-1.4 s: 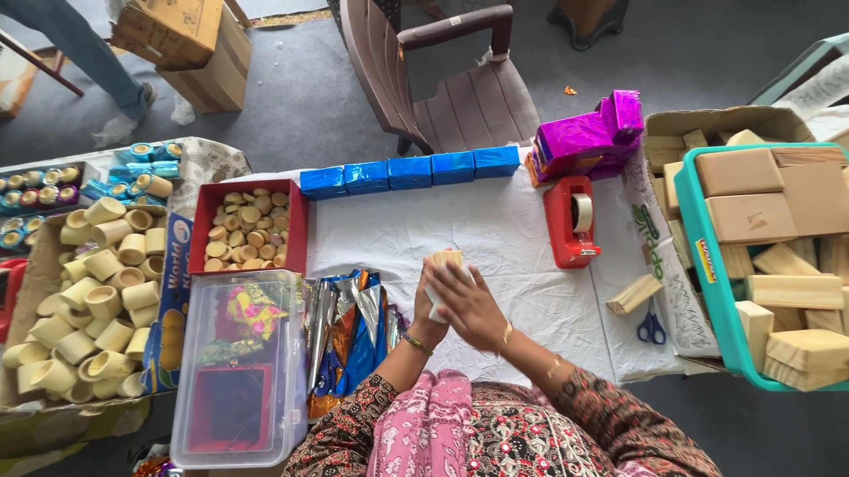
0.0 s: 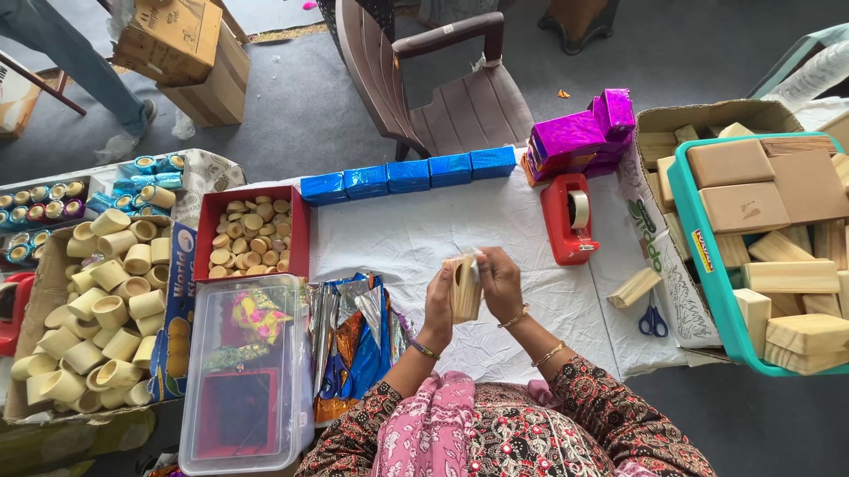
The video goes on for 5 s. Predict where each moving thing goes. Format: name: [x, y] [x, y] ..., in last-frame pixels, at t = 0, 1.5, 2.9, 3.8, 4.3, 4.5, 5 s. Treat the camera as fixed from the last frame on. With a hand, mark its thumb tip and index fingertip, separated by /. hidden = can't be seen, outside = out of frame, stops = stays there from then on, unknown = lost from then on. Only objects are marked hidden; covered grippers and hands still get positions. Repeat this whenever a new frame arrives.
wooden box with swivel lid: [463, 288] [446, 266] [448, 271] [459, 262] [458, 268] [454, 266] [456, 275]
small white cloth: [478, 262] [453, 286] [456, 280] [482, 251] [462, 261] [458, 266] [469, 245]
left hand: [445, 265]/[466, 262] [434, 250]/[448, 246] [434, 265]/[455, 255] [480, 281]/[450, 237] [433, 268]/[459, 245] [429, 274]/[447, 242] [430, 272]/[455, 248]
right hand: [477, 256]/[472, 253] [455, 289]/[450, 281] [455, 273]/[456, 264] [484, 244]/[481, 237] [470, 263]/[465, 253] [465, 266]/[462, 256] [461, 244]/[462, 239]

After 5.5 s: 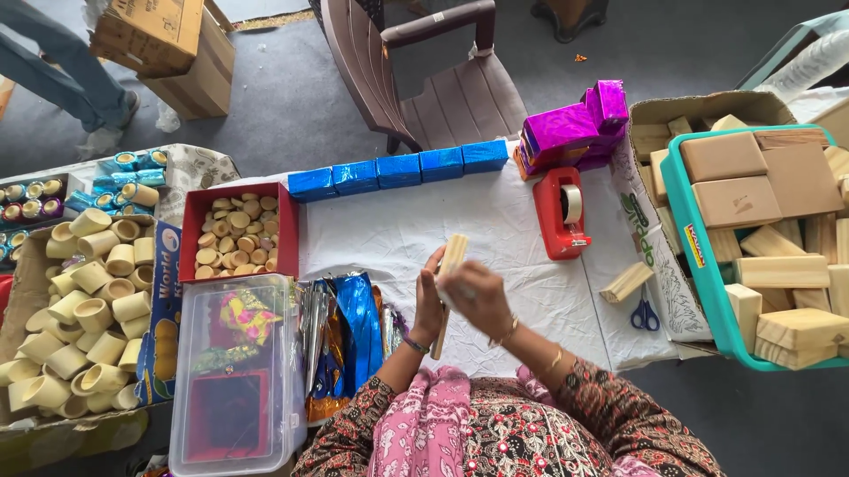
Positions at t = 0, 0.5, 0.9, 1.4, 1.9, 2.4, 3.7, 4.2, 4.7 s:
wooden box with swivel lid: [451, 268] [458, 271] [459, 271] [455, 277] [455, 278] [456, 267] [472, 258] [493, 262] [475, 267]
small white cloth: [446, 290] [453, 289] [455, 283] [462, 249] [466, 261] [452, 295] [459, 281] [524, 229] [502, 240]
left hand: [423, 274]/[448, 249] [428, 276]/[450, 250] [429, 278]/[451, 249] [430, 277]/[451, 257] [431, 273]/[453, 254] [427, 270]/[449, 248] [474, 284]/[457, 251] [468, 290]/[449, 244] [498, 312]/[466, 266]
right hand: [443, 286]/[447, 282] [458, 282]/[457, 277] [461, 275]/[460, 271] [464, 242]/[465, 240] [461, 258]/[461, 256] [445, 288]/[448, 282] [458, 289]/[454, 281] [516, 228]/[517, 222] [504, 233]/[497, 225]

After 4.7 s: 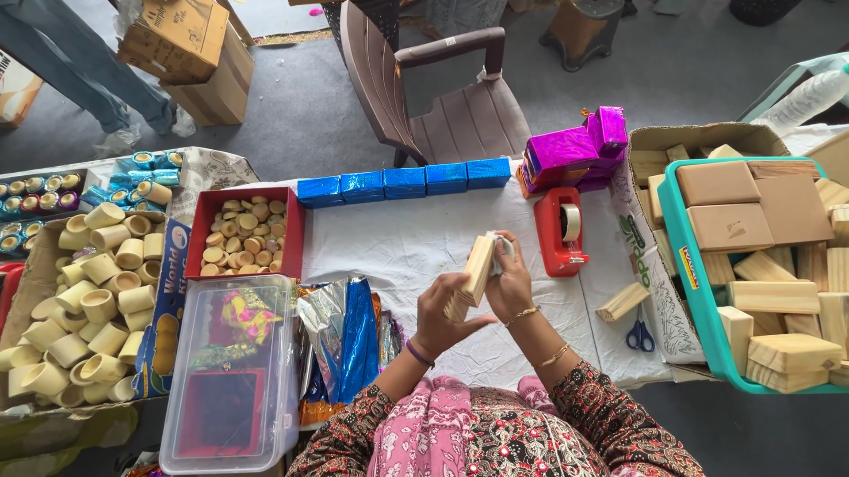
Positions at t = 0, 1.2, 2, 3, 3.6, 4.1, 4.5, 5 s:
wooden box with swivel lid: [474, 273] [459, 284] [449, 285] [446, 286] [456, 298] [449, 293] [453, 282] [453, 287]
small white cloth: [500, 249] [497, 253] [516, 255] [450, 283] [461, 271] [457, 286] hidden hidden
left hand: [494, 317]/[464, 271] [461, 280]/[468, 276] [435, 273]/[466, 282] [428, 275]/[451, 277] [441, 280]/[459, 287] [434, 273]/[455, 274] [439, 280]/[456, 274] [434, 287]/[454, 282]
right hand: [503, 242]/[496, 234] [502, 254]/[499, 238] [533, 249]/[526, 227] [453, 297]/[444, 278] [451, 276]/[449, 269] [446, 288]/[434, 273] [438, 309]/[426, 297] [433, 316]/[421, 305]

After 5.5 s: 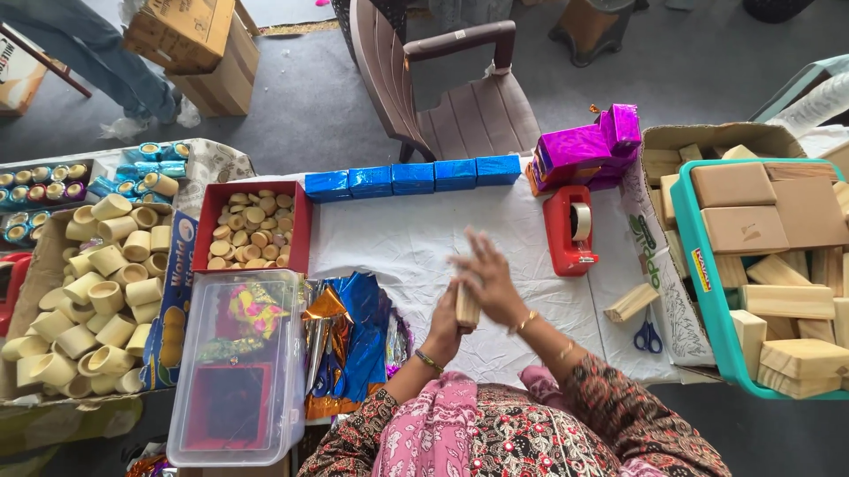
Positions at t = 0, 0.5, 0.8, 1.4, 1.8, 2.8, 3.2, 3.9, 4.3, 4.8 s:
wooden box with swivel lid: [467, 299] [469, 296] [465, 292] [456, 283] [454, 287] [467, 298] [468, 301] [460, 285] [464, 282] [473, 275]
small white cloth: hidden hidden hidden hidden hidden hidden hidden [459, 303] [493, 258] [496, 246]
left hand: [448, 285]/[467, 288] [454, 280]/[472, 288] [449, 277]/[466, 279] [445, 276]/[467, 282] [441, 281]/[463, 286] [452, 285]/[469, 292] [451, 287]/[469, 294] [445, 277]/[465, 282] [469, 277]/[467, 277] [484, 291]/[471, 261]
right hand: [459, 278]/[446, 260] [466, 268]/[452, 256] [458, 279]/[446, 266] [455, 297]/[441, 283] [452, 307]/[438, 290] [464, 271]/[455, 253] [464, 276]/[453, 259] [455, 291]/[444, 274] [498, 242]/[481, 240] [488, 243]/[482, 237]

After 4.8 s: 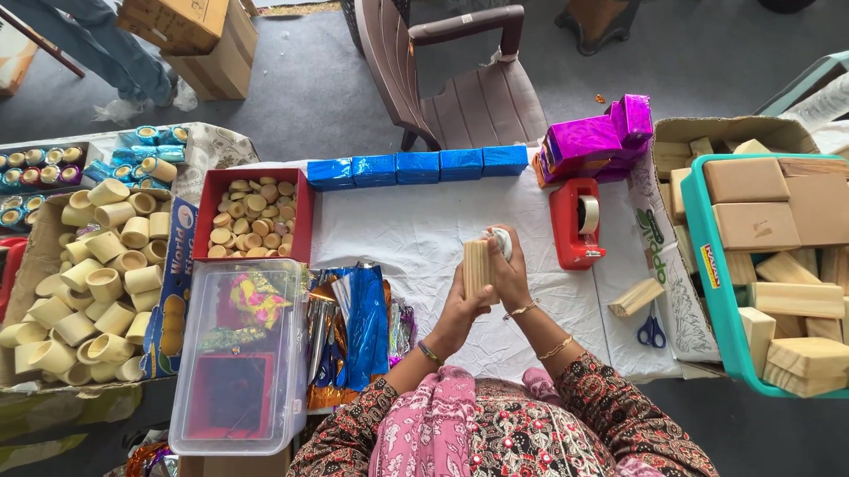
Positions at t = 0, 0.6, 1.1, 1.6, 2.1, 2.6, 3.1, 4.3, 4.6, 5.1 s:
wooden box with swivel lid: [478, 272] [470, 275] [455, 268] [459, 281] [463, 288] [456, 281] [454, 279] [459, 283] [465, 290] [451, 280]
small white cloth: [501, 242] [491, 254] [467, 286] [478, 275] [482, 261] [471, 289] [455, 302] [462, 282] [480, 262] [449, 303]
left hand: [488, 288]/[476, 257] [477, 286]/[472, 261] [429, 262]/[462, 261] [439, 263]/[462, 265] [446, 265]/[469, 277] [439, 264]/[463, 268] [432, 265]/[459, 267] [445, 264]/[461, 247] [450, 272]/[472, 276] [434, 267]/[460, 268]
right hand: [494, 239]/[487, 234] [486, 260]/[485, 237] [467, 304]/[454, 289] [466, 282]/[462, 268] [470, 266]/[466, 254] [466, 288]/[461, 275] [463, 298]/[454, 290] [466, 288]/[459, 280] [474, 265]/[469, 250] [452, 308]/[445, 296]

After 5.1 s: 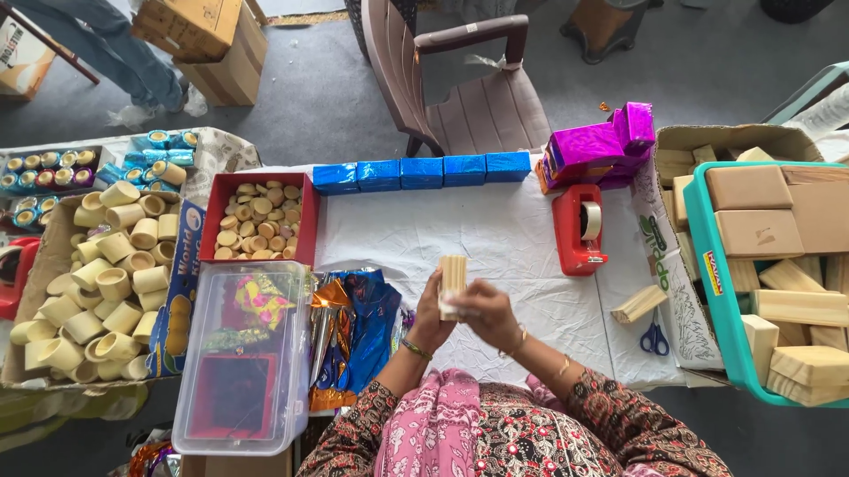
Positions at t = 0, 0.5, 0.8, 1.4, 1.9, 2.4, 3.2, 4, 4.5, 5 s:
wooden box with swivel lid: [454, 285] [457, 285] [456, 287] [458, 291] [469, 294] [473, 285] [472, 275] [470, 274] [477, 283] [475, 284]
small white cloth: [451, 307] [450, 312] [453, 282] [452, 290] [483, 257] [476, 299] [477, 302] [457, 317] [477, 288] [481, 255]
left hand: [437, 272]/[463, 273] [439, 270]/[465, 271] [442, 270]/[465, 275] [443, 275]/[466, 276] [454, 276]/[475, 286] [456, 268]/[479, 271] [453, 270]/[469, 252] [449, 267]/[473, 256] [455, 280]/[483, 275] [451, 277]/[476, 274]
right hand: [455, 312]/[448, 301] [458, 319]/[449, 308] [460, 289]/[454, 278] [454, 297]/[449, 286] [474, 258]/[471, 247] [476, 305]/[471, 292] [482, 308]/[473, 298] [463, 325]/[455, 314] [475, 296]/[468, 285] [478, 259]/[475, 244]

